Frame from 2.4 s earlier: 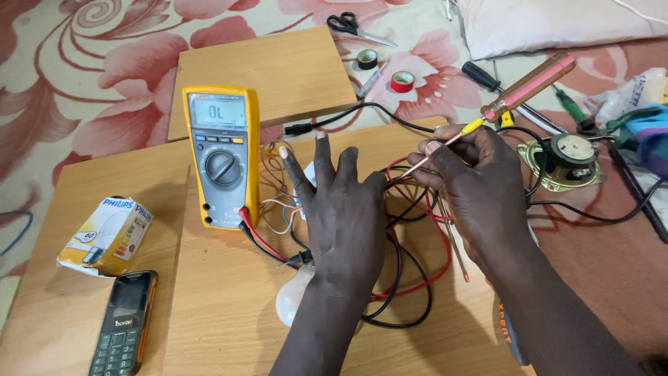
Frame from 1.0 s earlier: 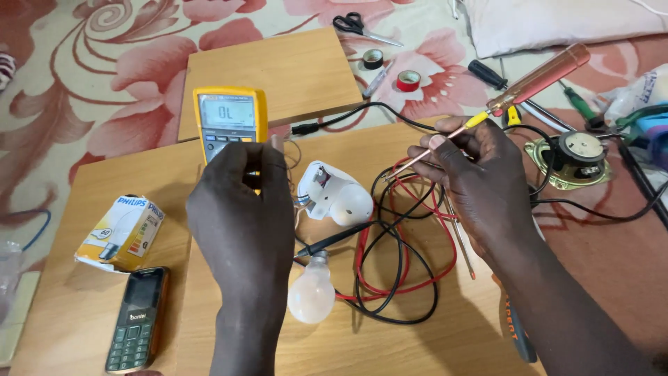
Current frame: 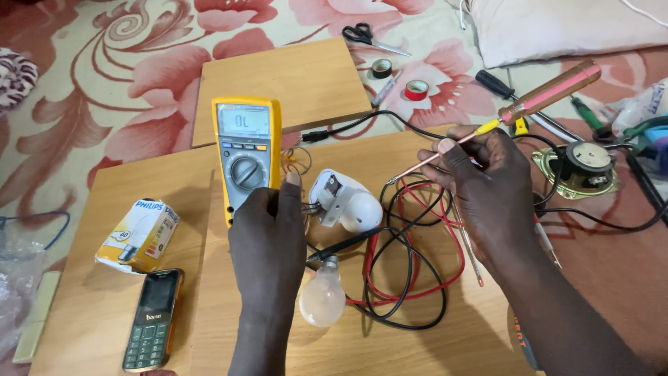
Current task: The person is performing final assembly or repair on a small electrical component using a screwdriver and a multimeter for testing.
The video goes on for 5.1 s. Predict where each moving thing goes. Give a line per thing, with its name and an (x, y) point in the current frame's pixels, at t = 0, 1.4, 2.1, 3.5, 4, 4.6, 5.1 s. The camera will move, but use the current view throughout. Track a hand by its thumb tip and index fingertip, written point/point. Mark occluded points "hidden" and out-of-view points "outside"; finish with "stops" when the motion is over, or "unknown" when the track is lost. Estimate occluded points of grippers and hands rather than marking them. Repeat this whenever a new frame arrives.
pink-handled screwdriver: (505, 116) (455, 168) (529, 120) (454, 131) (460, 147) (465, 135) (469, 125)
white motion sensor with terminal block: (344, 202) (352, 198) (335, 187) (342, 182) stops
left hand: (291, 177)/(290, 227) (357, 194)/(322, 190) (348, 203)/(326, 182) (346, 202)/(337, 179) (345, 204)/(339, 175) (345, 202)/(342, 176) (350, 202)/(346, 176)
right hand: (445, 143)/(452, 144) (413, 162)/(408, 168) (447, 142)/(444, 122) (392, 160)/(383, 126) (386, 157)/(372, 154) (387, 160)/(382, 147) (383, 153)/(391, 161)

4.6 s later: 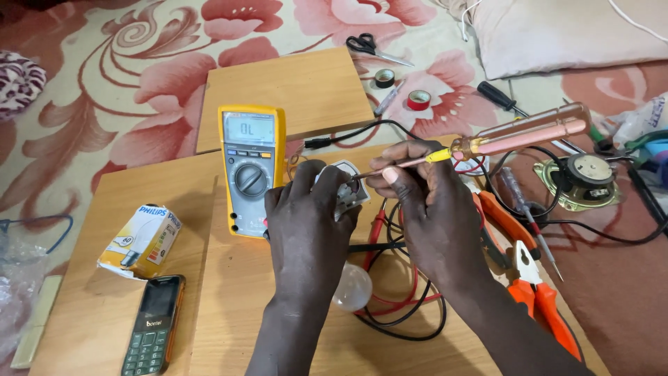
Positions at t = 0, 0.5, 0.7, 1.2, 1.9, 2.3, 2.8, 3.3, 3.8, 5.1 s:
pink-handled screwdriver: (470, 147) (473, 137) (474, 136) (505, 120) (486, 132) (480, 132) (466, 129) (464, 131) (501, 118) (495, 115)
white motion sensor with terminal block: (348, 188) (350, 189) (351, 189) (344, 190) (347, 195) (349, 196) (349, 196) (351, 195) (355, 196) (362, 194)
left hand: (349, 211)/(347, 185) (353, 210)/(350, 185) (353, 211)/(351, 185) (353, 213)/(337, 181) (349, 221)/(339, 175) (354, 219)/(335, 184) (353, 217)/(337, 189) (364, 216)/(343, 190) (354, 220)/(360, 193) (364, 195)/(365, 189)
right hand: (391, 170)/(387, 157) (388, 163)/(396, 171) (385, 164)/(399, 171) (439, 156)/(445, 155) (430, 163)/(430, 163) (424, 166)/(424, 167) (423, 168)/(424, 173) (420, 171)/(421, 173) (432, 151)/(433, 147) (419, 150)/(419, 128)

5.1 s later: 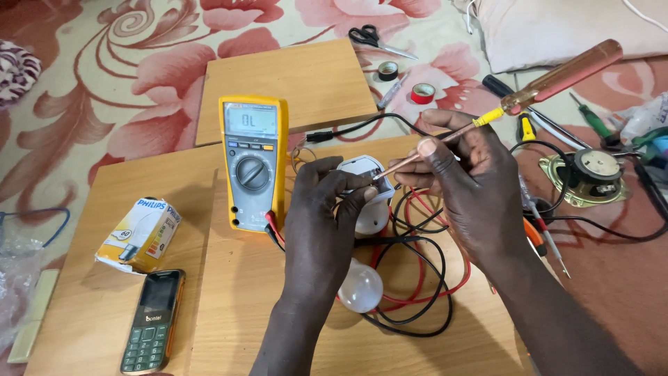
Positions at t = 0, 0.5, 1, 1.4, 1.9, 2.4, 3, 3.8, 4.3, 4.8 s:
pink-handled screwdriver: (505, 108) (499, 113) (490, 114) (495, 111) (490, 116) (504, 107) (494, 113) (478, 127) (473, 124) (471, 130)
left hand: (369, 189)/(369, 183) (366, 186)/(366, 182) (367, 184)/(367, 182) (372, 185)/(365, 167) (380, 208)/(332, 152) (368, 211)/(340, 163) (366, 210)/(346, 168) (363, 207)/(347, 160) (370, 201)/(357, 159) (374, 198)/(359, 156)
right hand: (426, 143)/(425, 121) (422, 148)/(418, 123) (420, 146)/(419, 145) (422, 143)/(416, 134) (424, 144)/(415, 136) (429, 144)/(426, 110) (413, 156)/(399, 142) (398, 169)/(383, 167) (398, 165)/(379, 159) (385, 170)/(389, 159)

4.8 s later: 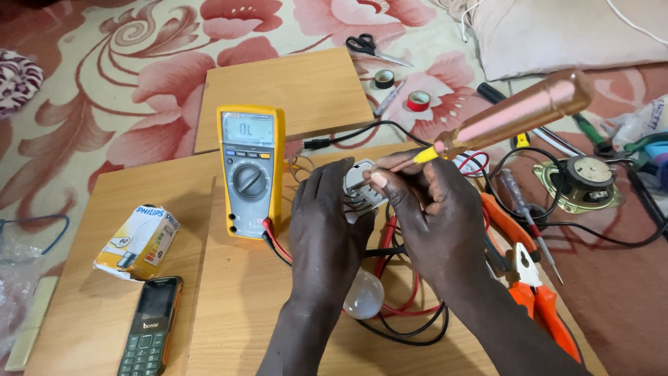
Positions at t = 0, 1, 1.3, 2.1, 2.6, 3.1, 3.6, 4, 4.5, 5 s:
pink-handled screwdriver: (461, 139) (490, 151) (536, 127) (446, 131) (495, 141) (485, 138) (479, 137) (477, 135) (477, 139) (476, 143)
white motion sensor with terminal block: (361, 190) (368, 189) (366, 193) (354, 195) (351, 192) (347, 190) stops
left hand: (369, 205)/(354, 164) (372, 207)/(362, 167) (376, 221)/(351, 170) (370, 220)/(343, 164) (357, 212)/(341, 164) stops
right hand: (379, 178)/(383, 167) (383, 165)/(403, 191) (475, 138)/(437, 169) (445, 138)/(437, 135) (508, 132)/(550, 118) (502, 134)/(586, 75) (492, 129)/(578, 69) (500, 129)/(576, 65) (486, 132)/(564, 70) (490, 140)/(573, 75)

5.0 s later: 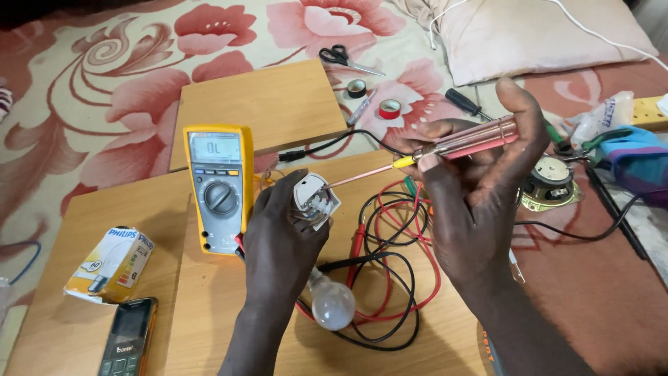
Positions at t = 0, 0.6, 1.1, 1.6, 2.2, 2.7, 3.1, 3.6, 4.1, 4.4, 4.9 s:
pink-handled screwdriver: (423, 155) (425, 154) (421, 155) (420, 154) (421, 155) (420, 154) (423, 161) (422, 178) (416, 176) (414, 174) (411, 174)
right hand: (434, 151)/(501, 89) (440, 142)/(506, 88) (433, 141)/(495, 93) (425, 145)/(490, 96) (427, 137)/(486, 105) (425, 148)/(481, 96) (430, 148)/(492, 111) (430, 166)/(510, 115) (423, 165)/(507, 115) (439, 168)/(513, 100) (433, 158)/(498, 101)

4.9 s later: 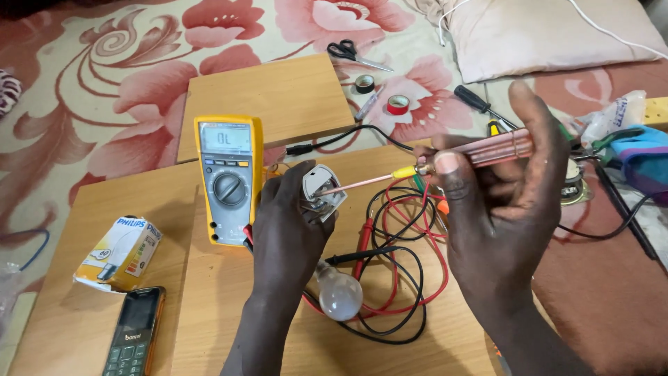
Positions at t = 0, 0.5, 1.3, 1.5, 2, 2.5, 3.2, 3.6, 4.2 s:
pink-handled screwdriver: (426, 165) (427, 165) (424, 163) (425, 166) (421, 167) (416, 168) (419, 164) (429, 158) (390, 201)
left hand: (330, 216)/(311, 164) (327, 214)/(312, 165) (328, 217)/(310, 164) (327, 215)/(312, 165) (330, 217)/(310, 163) (331, 214)/(309, 162) (330, 214)/(313, 163) (336, 214)/(310, 162) (360, 219)/(329, 158)
right hand: (449, 150)/(517, 93) (459, 149)/(528, 93) (456, 160)/(530, 84) (439, 150)/(514, 99) (437, 157)/(518, 91) (429, 167)/(512, 93) (425, 154)/(490, 104) (439, 138)/(548, 85) (345, 201)/(352, 184)

